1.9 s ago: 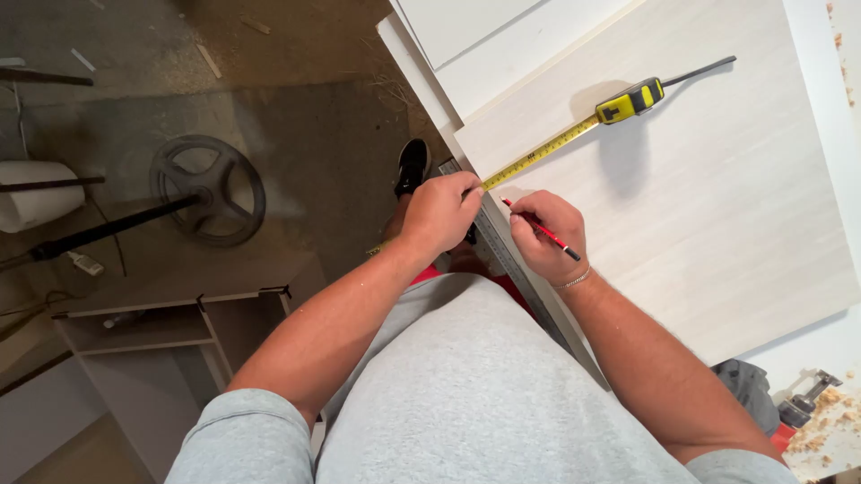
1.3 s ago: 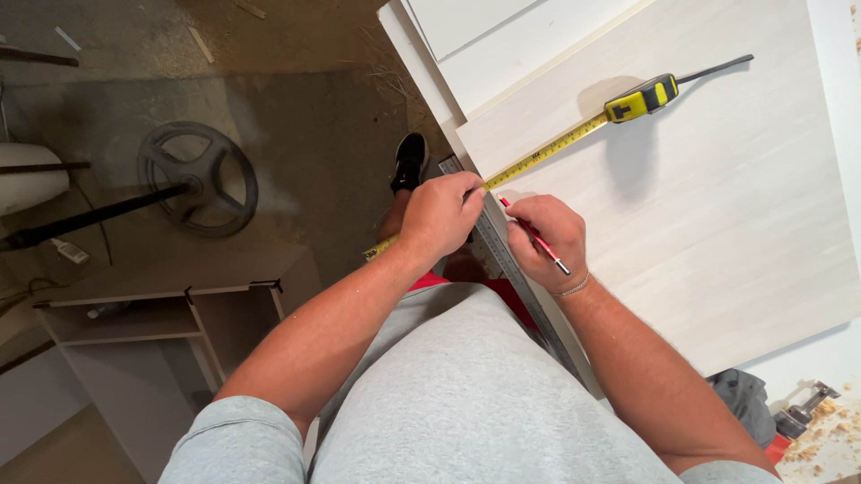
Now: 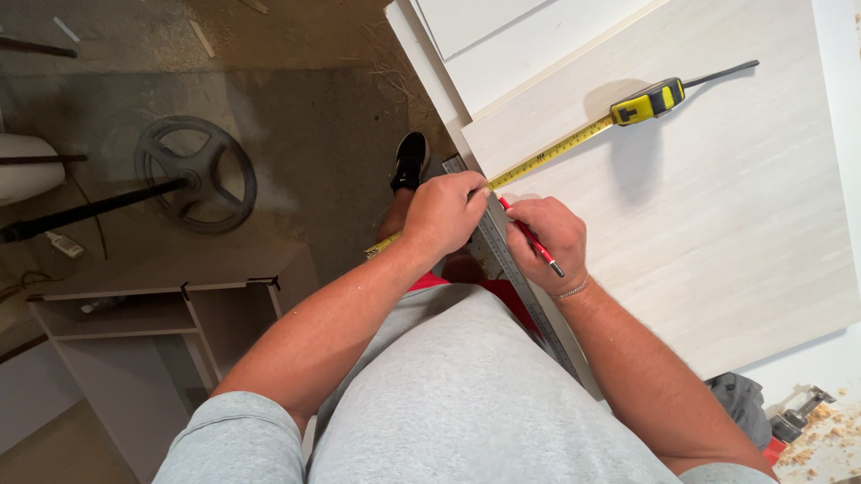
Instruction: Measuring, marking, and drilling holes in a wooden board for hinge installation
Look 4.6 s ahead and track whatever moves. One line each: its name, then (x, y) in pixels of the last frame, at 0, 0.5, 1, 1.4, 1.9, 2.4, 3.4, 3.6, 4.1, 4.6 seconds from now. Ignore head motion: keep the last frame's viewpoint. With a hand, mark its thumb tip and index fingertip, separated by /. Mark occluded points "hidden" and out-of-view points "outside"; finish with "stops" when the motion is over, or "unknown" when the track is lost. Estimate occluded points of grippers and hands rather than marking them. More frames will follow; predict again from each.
yellow and black tape measure: (647, 102) (647, 102) (648, 103) (648, 102) (648, 103) (646, 103) (651, 120) (650, 132) (672, 245) (708, 330)
red pencil: (531, 237) (531, 235) (530, 235) (530, 234) (530, 235) (539, 237) (809, 271) (788, 359) (653, 474) (667, 465)
left hand: (484, 186)/(487, 189) (483, 188)/(488, 191) (484, 189)/(489, 190) (483, 187)/(488, 190) (483, 186)/(488, 189) (482, 186)/(488, 187) (478, 206)/(474, 224) (497, 227)/(495, 222) (532, 296)/(530, 293) (571, 366)/(566, 364)
right hand: (510, 221)/(506, 215) (511, 218)/(506, 213) (509, 218)/(505, 211) (511, 218)/(506, 213) (512, 218)/(505, 214) (516, 219)/(511, 214) (830, 260)/(762, 248) (805, 353)/(749, 334) (662, 465)/(626, 441) (672, 452)/(643, 441)

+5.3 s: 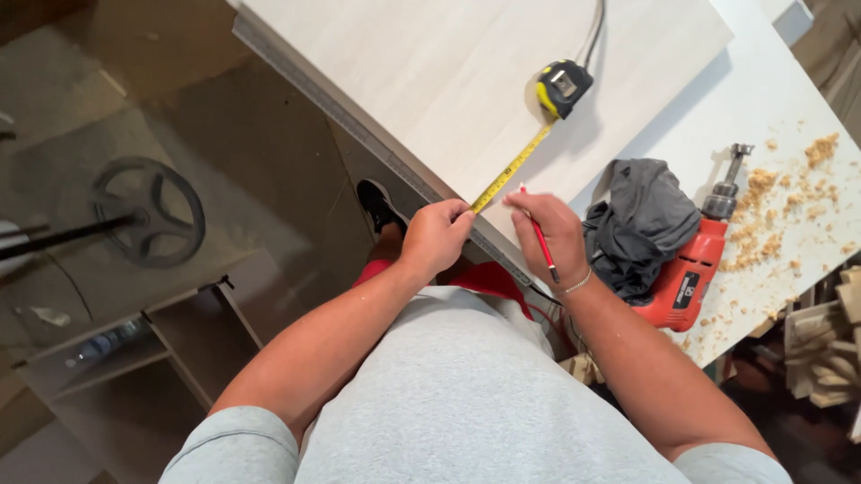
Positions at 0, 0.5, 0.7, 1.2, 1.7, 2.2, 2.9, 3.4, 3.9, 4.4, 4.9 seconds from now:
red pencil: (540, 235) (528, 234) (527, 236) (529, 237) (528, 234) (528, 234) (528, 234) (563, 132) (550, 199) (544, 227) (524, 230)
left hand: (472, 215)/(478, 216) (474, 215)/(479, 217) (474, 215)/(478, 220) (471, 216)/(479, 216) (472, 216)/(478, 216) (473, 216)/(478, 218) (474, 218)/(479, 219) (473, 215)/(473, 233) (475, 218)/(479, 223) stops
right hand: (516, 210)/(504, 197) (508, 207)/(498, 196) (508, 209)/(498, 196) (509, 212)/(498, 200) (511, 210)/(499, 199) (511, 211)/(499, 199) (510, 210)/(499, 201) (538, 112)/(561, 71) (514, 181)/(501, 168) (510, 211)/(502, 201) (507, 207)/(490, 199)

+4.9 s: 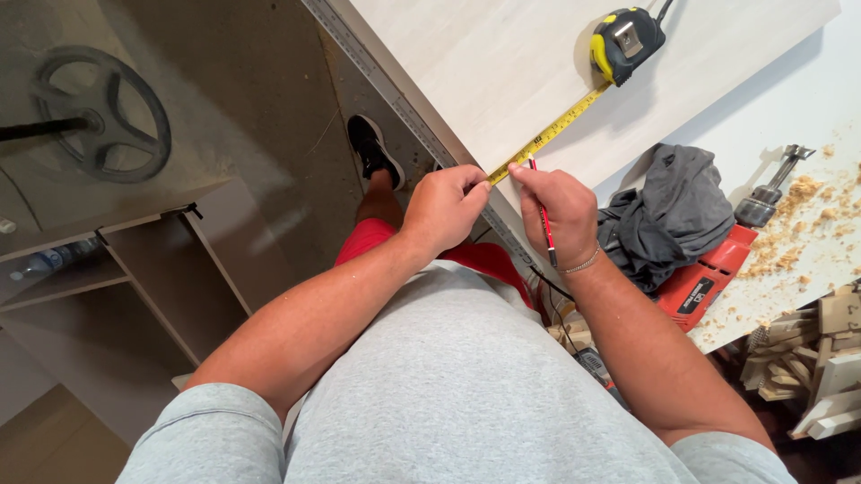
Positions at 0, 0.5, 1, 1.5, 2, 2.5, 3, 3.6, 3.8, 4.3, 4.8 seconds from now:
right hand: (528, 184)/(510, 171) (525, 186)/(510, 171) (529, 186)/(512, 170) (532, 191)/(516, 167) (513, 199)/(510, 198) (505, 204)/(510, 203) (504, 204)/(509, 204) (505, 202)/(509, 203) (505, 202)/(509, 203) (505, 203)/(508, 205) (522, 204)/(519, 207)

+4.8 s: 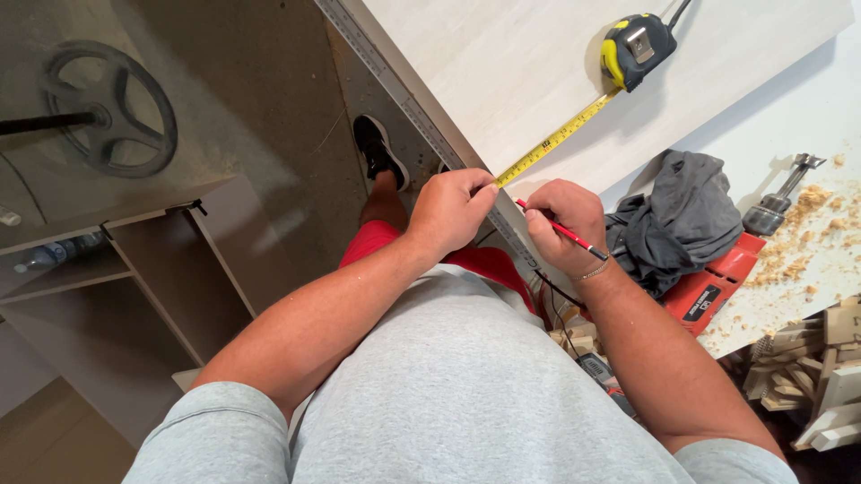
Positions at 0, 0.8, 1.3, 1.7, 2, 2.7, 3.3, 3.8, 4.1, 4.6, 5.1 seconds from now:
yellow and black tape measure: (638, 50) (632, 66) (610, 61) outside outside outside outside outside outside outside outside
red pencil: (561, 230) (590, 190) (624, 70) outside outside outside outside outside outside outside outside
left hand: (492, 188)/(499, 188) (481, 189)/(485, 196) (446, 164)/(452, 170) (328, 33)/(338, 50) outside outside outside outside outside outside outside
right hand: (529, 207)/(526, 210) (561, 167)/(538, 188) (571, 74)/(637, 40) outside outside outside outside outside outside outside outside

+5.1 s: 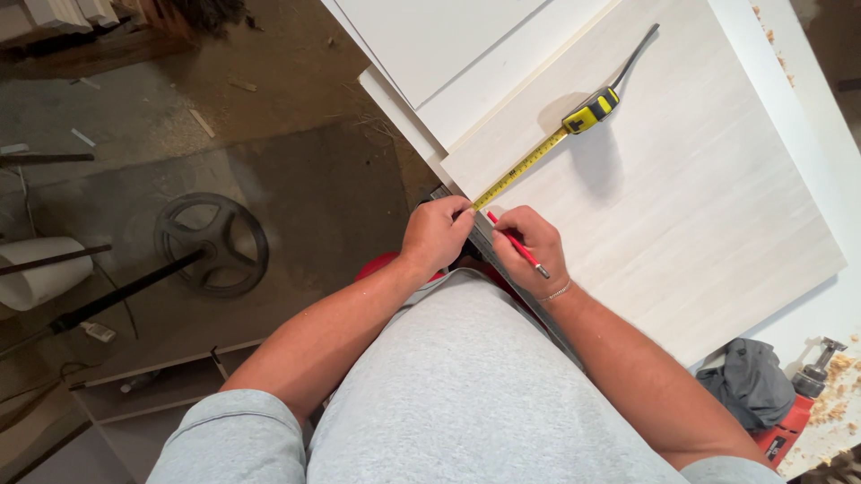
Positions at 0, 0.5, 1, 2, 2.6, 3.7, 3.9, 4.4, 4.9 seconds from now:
yellow and black tape measure: (591, 110) (590, 111) (591, 110) (592, 110) (599, 124) (538, 198) (459, 130) outside outside
red pencil: (518, 245) (514, 244) (512, 242) (570, 221) (619, 125) (589, 226) (530, 183) (523, 226) (520, 150)
left hand: (471, 213)/(477, 209) (469, 211)/(477, 210) (471, 211)/(477, 210) (473, 213)/(476, 211) (482, 222)/(480, 223) (555, 177)/(563, 187) (484, 91)/(478, 100) outside (515, 155)/(513, 163)
right hand: (495, 231)/(496, 226) (493, 230)/(494, 227) (492, 229)/(493, 226) (550, 198)/(539, 192) (577, 137)/(609, 104) (554, 210)/(570, 199) (502, 171)/(517, 141) (514, 207)/(507, 189) (463, 164)/(467, 174)

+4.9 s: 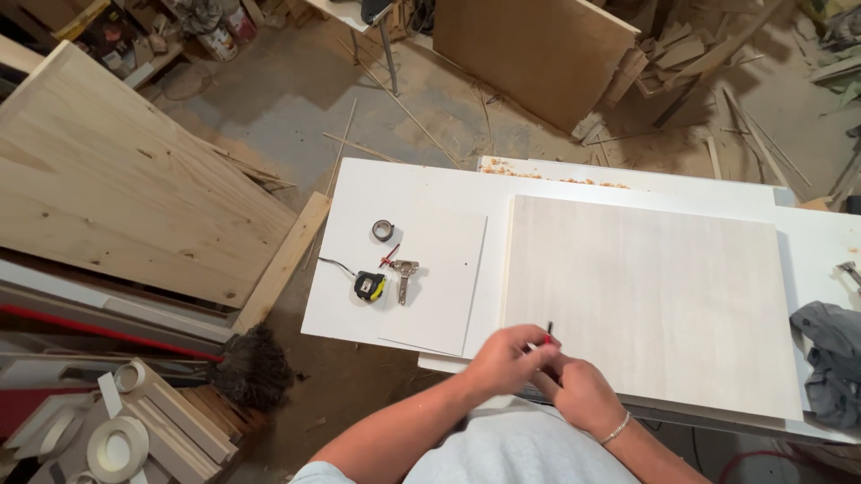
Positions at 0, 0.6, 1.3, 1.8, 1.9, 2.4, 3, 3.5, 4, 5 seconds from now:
red pencil: (550, 342) (394, 245) (378, 251) stops
thin white panel with a small hole: (433, 282) (433, 282) (433, 282) (433, 282) (433, 282) (433, 282) (433, 282) (433, 282) (450, 279) (606, 270)
left hand: (553, 348)/(554, 351) (391, 245)/(383, 247) (451, 303)/(441, 298) (520, 364)/(497, 344) (524, 352)/(496, 348) (511, 341)/(509, 359) (455, 299)/(427, 284) (429, 313)/(406, 298) (432, 323)/(411, 310) (498, 355)/(494, 365)
right hand: (529, 372)/(534, 373) (592, 450)/(592, 431) (672, 453)/(671, 443) (807, 392)/(806, 387) (796, 383)/(792, 377) (779, 377)/(788, 388) (789, 384)/(798, 381) (677, 366)/(668, 360) (471, 338)/(489, 325) (631, 349)/(628, 343)

